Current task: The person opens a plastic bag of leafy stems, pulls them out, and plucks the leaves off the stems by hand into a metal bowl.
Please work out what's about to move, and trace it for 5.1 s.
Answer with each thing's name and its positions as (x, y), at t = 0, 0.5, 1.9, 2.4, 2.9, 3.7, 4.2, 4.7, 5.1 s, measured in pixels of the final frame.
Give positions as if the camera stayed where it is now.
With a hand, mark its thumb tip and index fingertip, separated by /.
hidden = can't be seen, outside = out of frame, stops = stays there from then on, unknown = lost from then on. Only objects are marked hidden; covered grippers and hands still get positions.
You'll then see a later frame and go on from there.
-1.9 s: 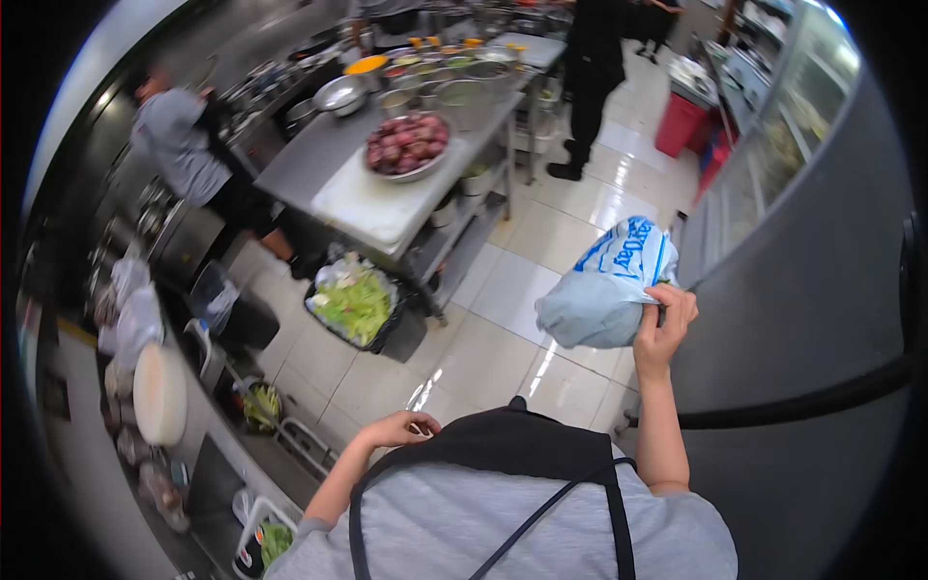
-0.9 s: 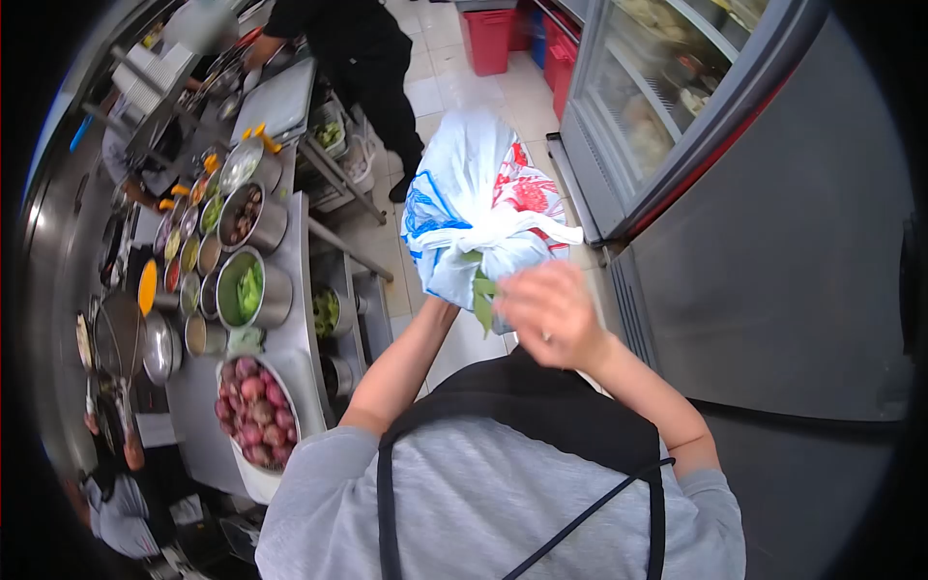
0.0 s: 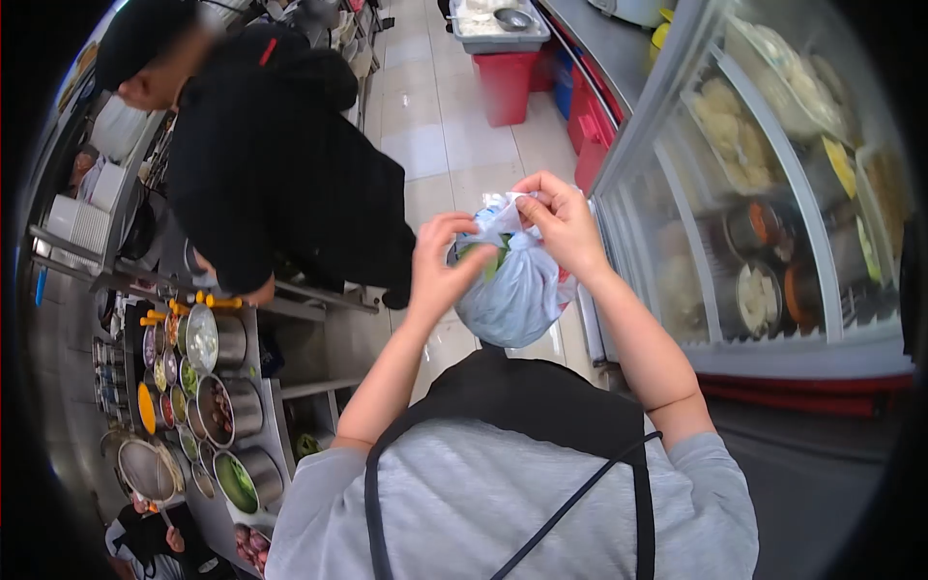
printed plastic bag of leafy stems: (515, 275) (511, 86) outside outside (280, 1) (273, 28) (273, 33) (270, 28) (268, 23)
left hand: (487, 252)/(469, 224) (497, 72)/(488, 66) outside (298, 16)/(294, 18) (288, 15)/(281, 19) (277, 22)/(273, 22) (273, 33)/(271, 35) (268, 36)/(262, 40) (258, 21)/(252, 23)
right hand: (519, 198)/(515, 198) (515, 74)/(509, 60) outside outside outside (277, 26)/(273, 28) (284, 26)/(274, 24) (275, 13)/(275, 16) (279, 22)/(280, 21)

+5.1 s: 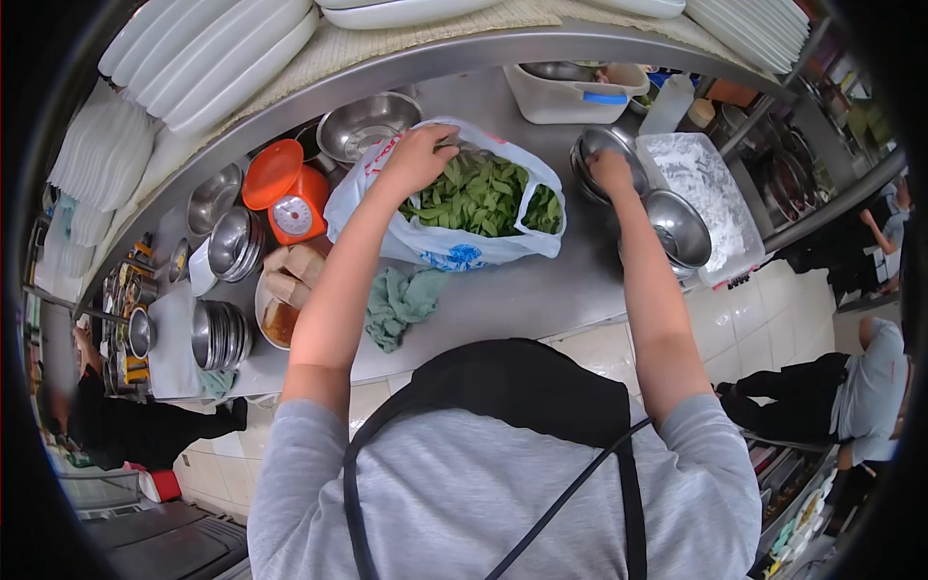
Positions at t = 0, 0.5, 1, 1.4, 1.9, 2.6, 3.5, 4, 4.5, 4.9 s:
printed plastic bag of leafy stems: (450, 200) (453, 191) (460, 191) (447, 192) (440, 197) (419, 204) (445, 206) (437, 208) stops
small steel bowl: (608, 159) (578, 268) (514, 294) (522, 292) stops
left hand: (454, 150)/(452, 129) (462, 134)/(464, 113) (469, 152)/(477, 128) (413, 203)/(411, 192) (378, 193)/(377, 173) (375, 223)/(378, 224) (393, 227)/(386, 198) (388, 251)/(393, 227) (360, 227)/(363, 198) (361, 216)/(364, 200)
right hand: (582, 166)/(594, 162) (622, 282)/(613, 270) (523, 284)/(514, 267) (522, 148)/(518, 135) (506, 210)/(492, 216) (412, 198)/(411, 193) (471, 203)/(466, 194) (443, 169)/(441, 161) (436, 201)/(427, 194) (469, 178)/(470, 175)

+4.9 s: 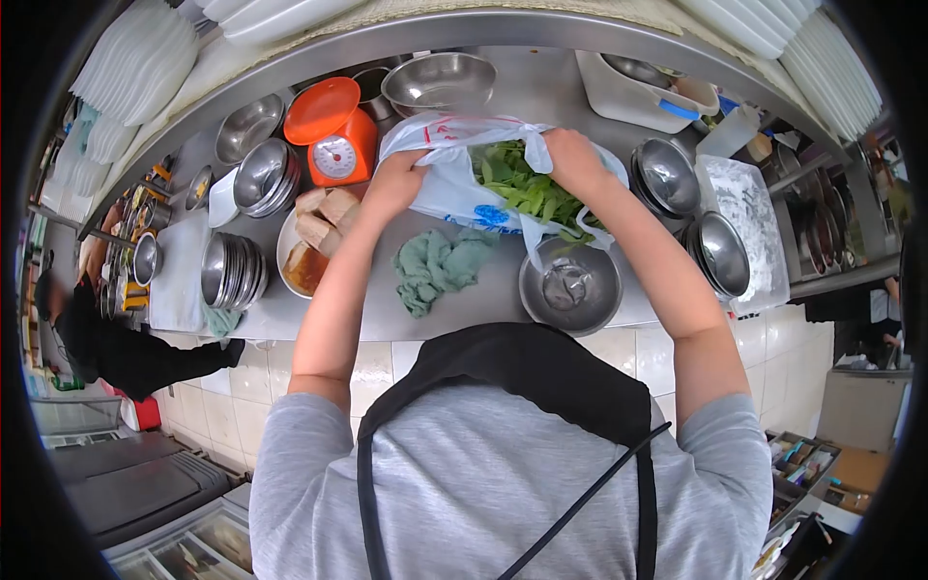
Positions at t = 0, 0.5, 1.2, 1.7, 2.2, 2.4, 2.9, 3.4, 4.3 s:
printed plastic bag of leafy stems: (500, 177) (520, 184) (519, 190) (530, 190) (525, 190) (531, 183) (522, 175) (524, 171) (522, 161)
branch of green leafy stems: hidden hidden (464, 176) (495, 200) (511, 197) (495, 168) (421, 150) (386, 145) (339, 190)
left hand: (423, 171)/(427, 154) (410, 186)/(416, 176) (424, 153)/(421, 149) (478, 163)/(480, 154) (455, 211)/(454, 205) (439, 154)/(438, 147) (314, 119)/(313, 109) (221, 141)/(225, 134) (194, 227)/(198, 216)
right hand: (545, 156)/(545, 154) (547, 156)/(543, 140) (558, 239)/(550, 209) (552, 198)/(536, 168) (592, 156)/(576, 133) (570, 212)/(545, 188) (563, 169)/(556, 145) (536, 182)/(541, 169) (496, 224)/(483, 189)

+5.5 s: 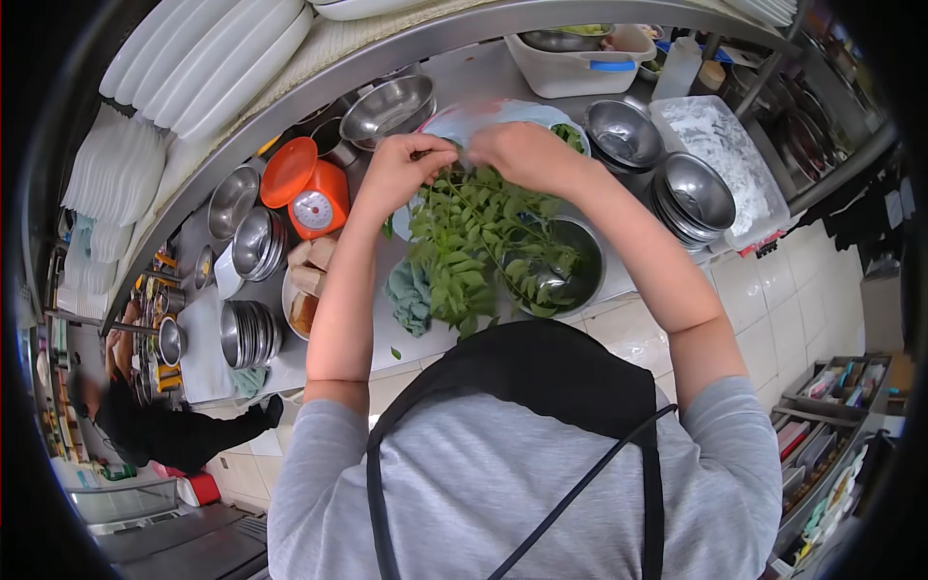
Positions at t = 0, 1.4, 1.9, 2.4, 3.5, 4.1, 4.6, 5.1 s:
branch of green leafy stems: (471, 239) (465, 248) (451, 245) (454, 245) (433, 242) (458, 239) (443, 239) (440, 244)
left hand: (448, 156)/(451, 155) (430, 149)/(437, 150) (384, 152)/(389, 155) (422, 141)/(428, 143) (368, 146)/(378, 144) (357, 159)/(364, 160) (323, 169)/(331, 170) (388, 147)/(385, 147)
right hand: (477, 157)/(483, 154) (447, 180)/(446, 183) (559, 171)/(567, 188) (460, 185)/(469, 182) (446, 198)/(437, 184) (539, 192)/(536, 190) (589, 192)/(586, 190) (427, 178)/(431, 169)

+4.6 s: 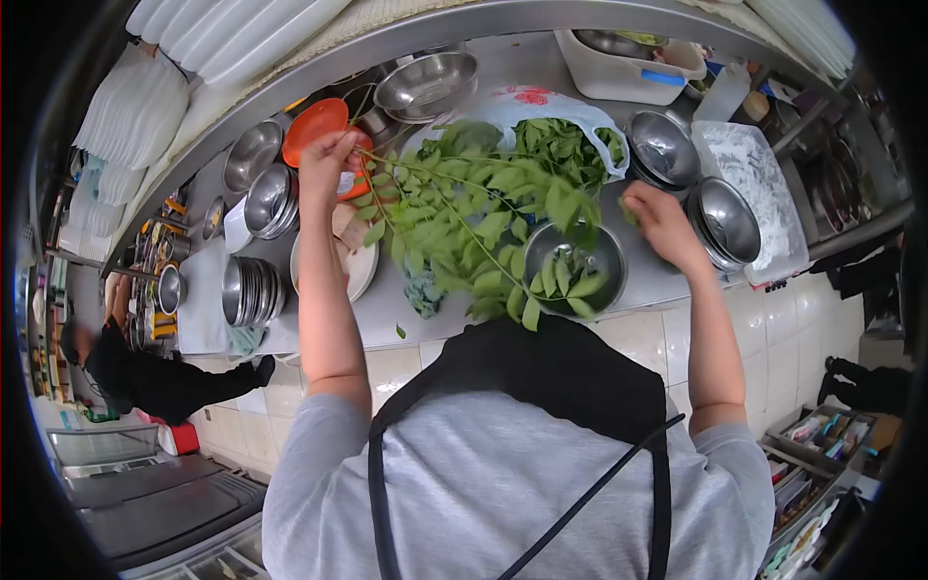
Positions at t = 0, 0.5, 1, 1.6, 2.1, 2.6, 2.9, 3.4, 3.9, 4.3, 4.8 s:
branch of green leafy stems: (471, 225) (470, 231) (478, 221) (474, 203) (522, 185) (501, 178) (481, 173) (468, 180) (491, 214) (476, 193) (444, 231)
left hand: (356, 134)/(364, 136) (430, 121)/(427, 121) (436, 123)/(443, 122) (433, 95)/(436, 97) (519, 80)/(502, 87) (464, 90)/(459, 104) (392, 84)/(394, 96) (385, 100)/(390, 103) (457, 127)/(459, 129) (378, 113)/(386, 122) (363, 123)/(376, 125)
right hand: (628, 204)/(626, 201) (468, 161)/(472, 152) (481, 164)/(488, 172) (603, 185)/(591, 190) (511, 96)/(503, 94) (519, 166)/(524, 187) (566, 232)/(573, 247) (587, 253)/(586, 246) (481, 175)/(479, 165) (546, 198)/(553, 195) (569, 213)/(565, 216)

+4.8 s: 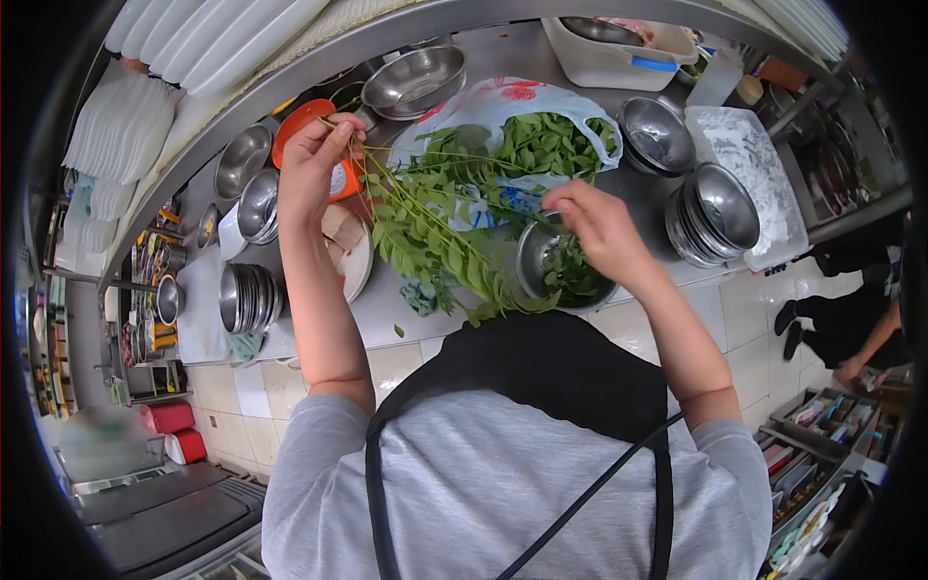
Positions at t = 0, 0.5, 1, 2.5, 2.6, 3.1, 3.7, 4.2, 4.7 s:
branch of green leafy stems: (435, 229) (463, 240) (442, 231) (461, 230) (456, 227) (477, 223) (431, 209) (453, 233) (461, 225)
left hand: (347, 124)/(360, 125) (383, 123)/(396, 121) (306, 131)/(315, 130) (396, 109)/(413, 84) (399, 109)/(415, 82) (373, 96)/(384, 86) (320, 100)/(330, 95) (400, 81)/(411, 78) (403, 83)/(413, 80)
right hand: (562, 205)/(558, 209) (450, 177)/(450, 168) (510, 202)/(521, 203) (484, 194)/(481, 170) (486, 176)/(495, 162) (495, 172)/(505, 178) (585, 220)/(576, 230) (464, 170)/(471, 171) (481, 164)/(490, 184)

